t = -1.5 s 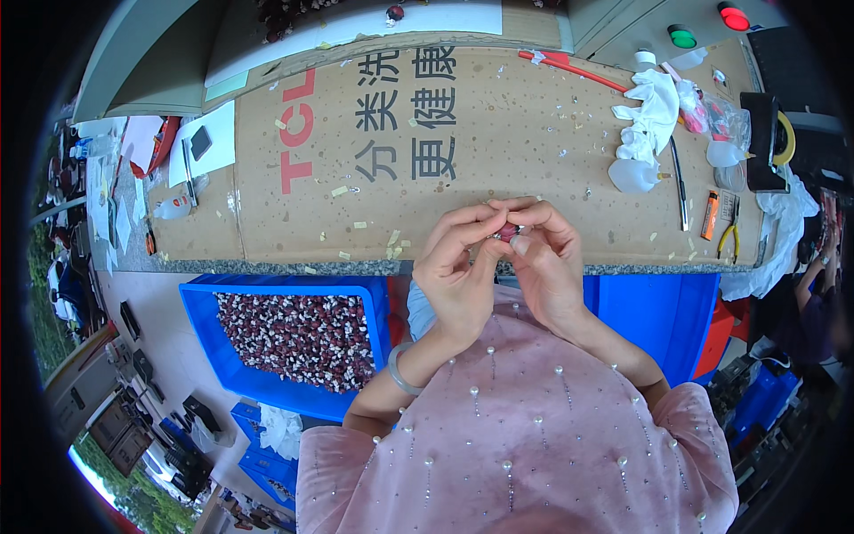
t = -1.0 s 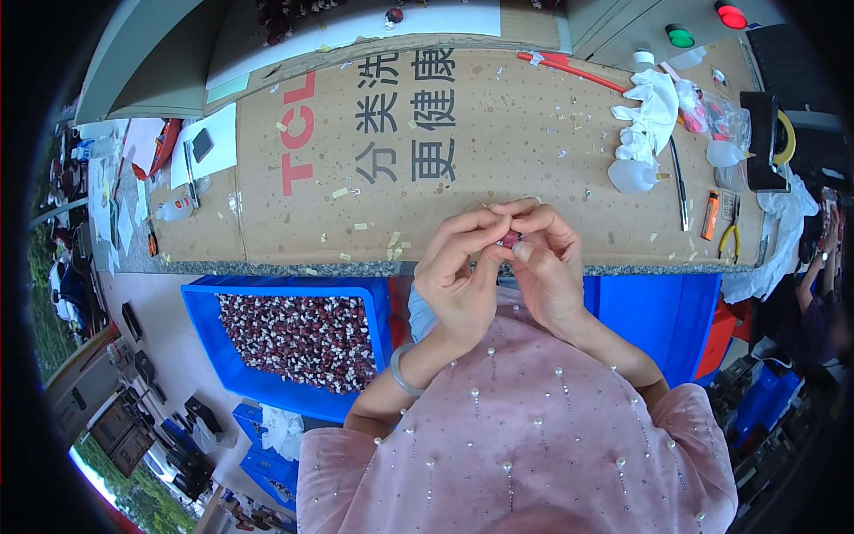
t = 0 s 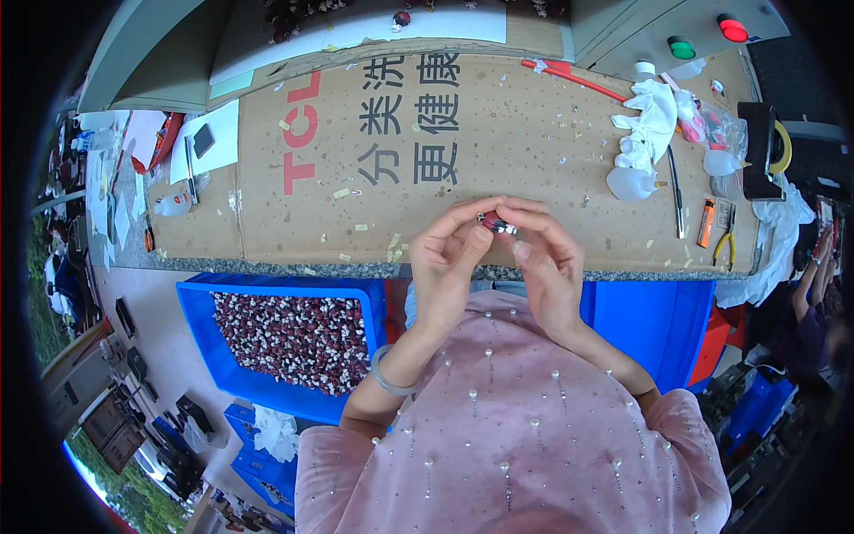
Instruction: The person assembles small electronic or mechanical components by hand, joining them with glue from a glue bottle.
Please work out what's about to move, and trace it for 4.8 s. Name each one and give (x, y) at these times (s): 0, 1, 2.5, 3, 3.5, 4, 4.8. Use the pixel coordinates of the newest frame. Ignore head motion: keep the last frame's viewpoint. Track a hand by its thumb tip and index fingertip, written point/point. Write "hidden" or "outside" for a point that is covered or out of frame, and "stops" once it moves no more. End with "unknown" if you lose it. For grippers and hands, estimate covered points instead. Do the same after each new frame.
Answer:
small maroon and white figurine: hidden hidden (524, 197) (518, 217) (519, 221) (520, 212) (531, 211)
translucent glue bottle with yellow nozzle: (630, 183) (630, 183) (630, 183) (630, 183) (630, 183) (630, 183) (635, 231)
left hand: (492, 230)/(496, 204) (383, 2)/outside (523, 214)/(516, 180) (517, 218)/(524, 206) (511, 216)/(535, 214) (519, 218)/(536, 198) (528, 213)/(545, 195)
right hand: (519, 250)/(507, 217) (527, 238)/(517, 208) (536, 206)/(532, 181) (531, 210)/(529, 194) (539, 202)/(532, 179) (619, 214)/(668, 197) (619, 234)/(649, 208)

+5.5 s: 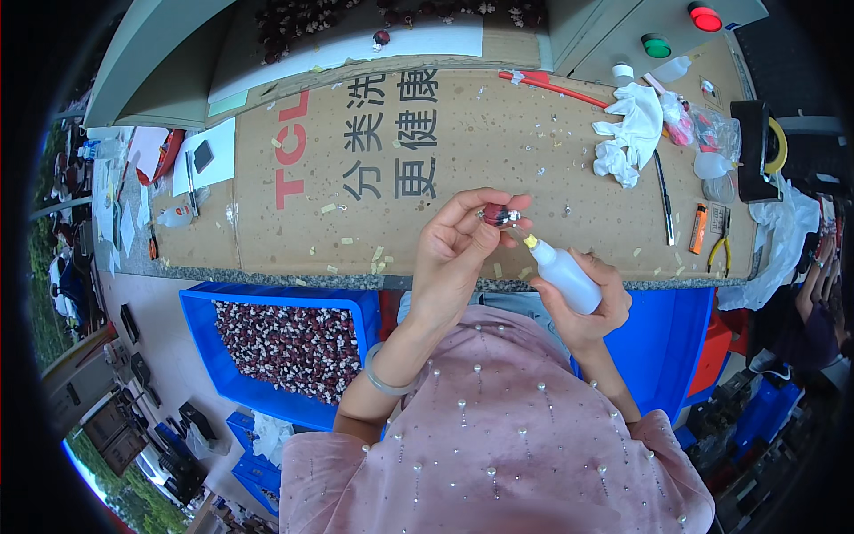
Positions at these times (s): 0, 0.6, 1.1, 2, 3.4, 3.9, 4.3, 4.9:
small maroon and white figurine: (498, 215) (499, 217) (499, 218) (496, 220) (511, 258) (507, 266) stops
translucent glue bottle with yellow nozzle: (566, 278) (562, 279) (558, 284) (606, 214) (599, 198) stops
left hand: (497, 219)/(507, 196) (496, 220)/(511, 197) (496, 219)/(515, 200) (496, 218)/(514, 196) (520, 268)/(525, 226) (528, 281)/(521, 239) stops
right hand: (530, 284)/(574, 252) (532, 280)/(573, 254) (532, 284)/(570, 258) (591, 221)/(614, 193) (514, 271)/(512, 245) (513, 266)/(510, 258) stops

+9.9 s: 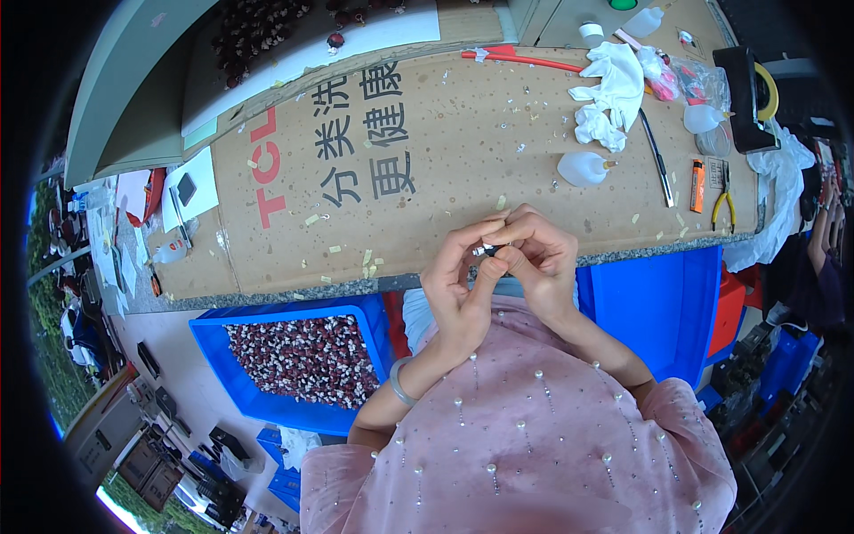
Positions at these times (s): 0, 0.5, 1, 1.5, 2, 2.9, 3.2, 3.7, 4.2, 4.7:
small maroon and white figurine: (490, 248) (491, 246) (485, 241) (487, 236) (487, 237) (485, 241) (486, 240) (483, 237) (476, 238) (473, 243)
right hand: (495, 256)/(491, 241) (495, 252)/(492, 239) (483, 257)/(486, 229) (507, 234)/(474, 212) (501, 236)/(471, 215) (498, 248)/(471, 223) (502, 249)/(470, 223) (499, 234)/(469, 221) (493, 233)/(460, 220) (485, 237)/(457, 225)

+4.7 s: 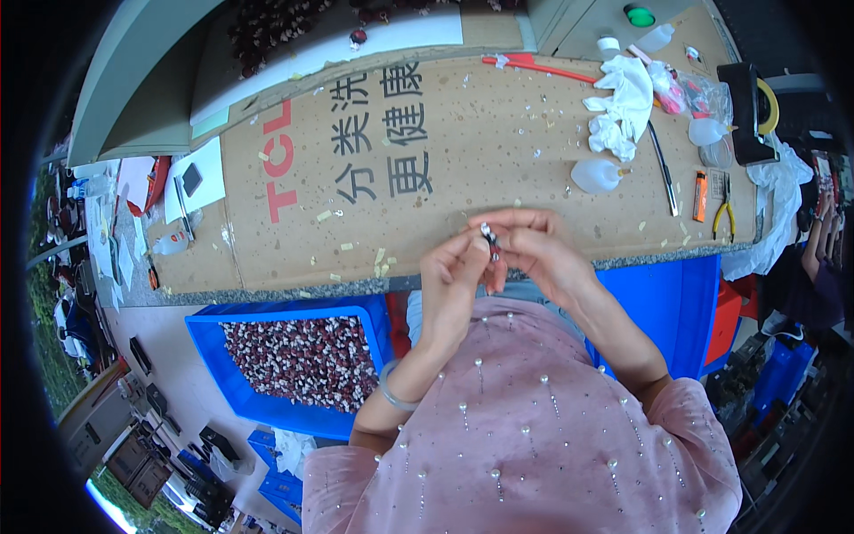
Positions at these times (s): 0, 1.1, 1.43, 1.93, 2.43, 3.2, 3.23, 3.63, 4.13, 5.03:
small maroon and white figurine: (491, 243) (487, 238) (486, 234) (489, 241) (488, 238) (485, 238) (485, 237) (486, 245) (488, 248) (482, 260)
left hand: (482, 236)/(505, 242) (470, 233)/(499, 243) (468, 229)/(496, 226) (492, 249)/(496, 222) (480, 239)/(495, 223) (471, 231)/(496, 229) (471, 230)/(496, 230) (476, 235)/(494, 240) (479, 239)/(498, 244) (473, 256)/(494, 256)
right hand: (503, 237)/(475, 225) (512, 226)/(476, 221) (522, 212)/(475, 212) (518, 208)/(470, 210) (519, 208)/(469, 210) (508, 233)/(475, 211) (508, 234)/(475, 211) (503, 241)/(479, 215) (505, 246)/(481, 219) (504, 270)/(478, 228)

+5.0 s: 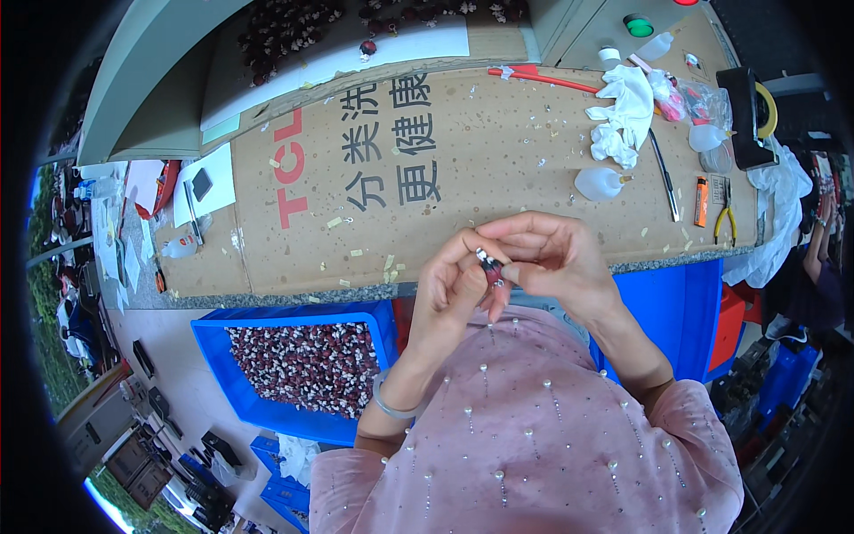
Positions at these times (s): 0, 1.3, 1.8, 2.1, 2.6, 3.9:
small maroon and white figurine: (490, 266) (476, 243) (285, 368) hidden hidden hidden
left hand: (481, 262)/(501, 261) (476, 250)/(478, 229) (297, 372)/(284, 371) (283, 190)/(270, 166) outside (411, 147)/(436, 126)
right hand: (510, 275)/(485, 234) (520, 217)/(475, 217) (527, 213)/(488, 210) (527, 220)/(491, 217) (539, 247)/(506, 237) (527, 221)/(506, 205)

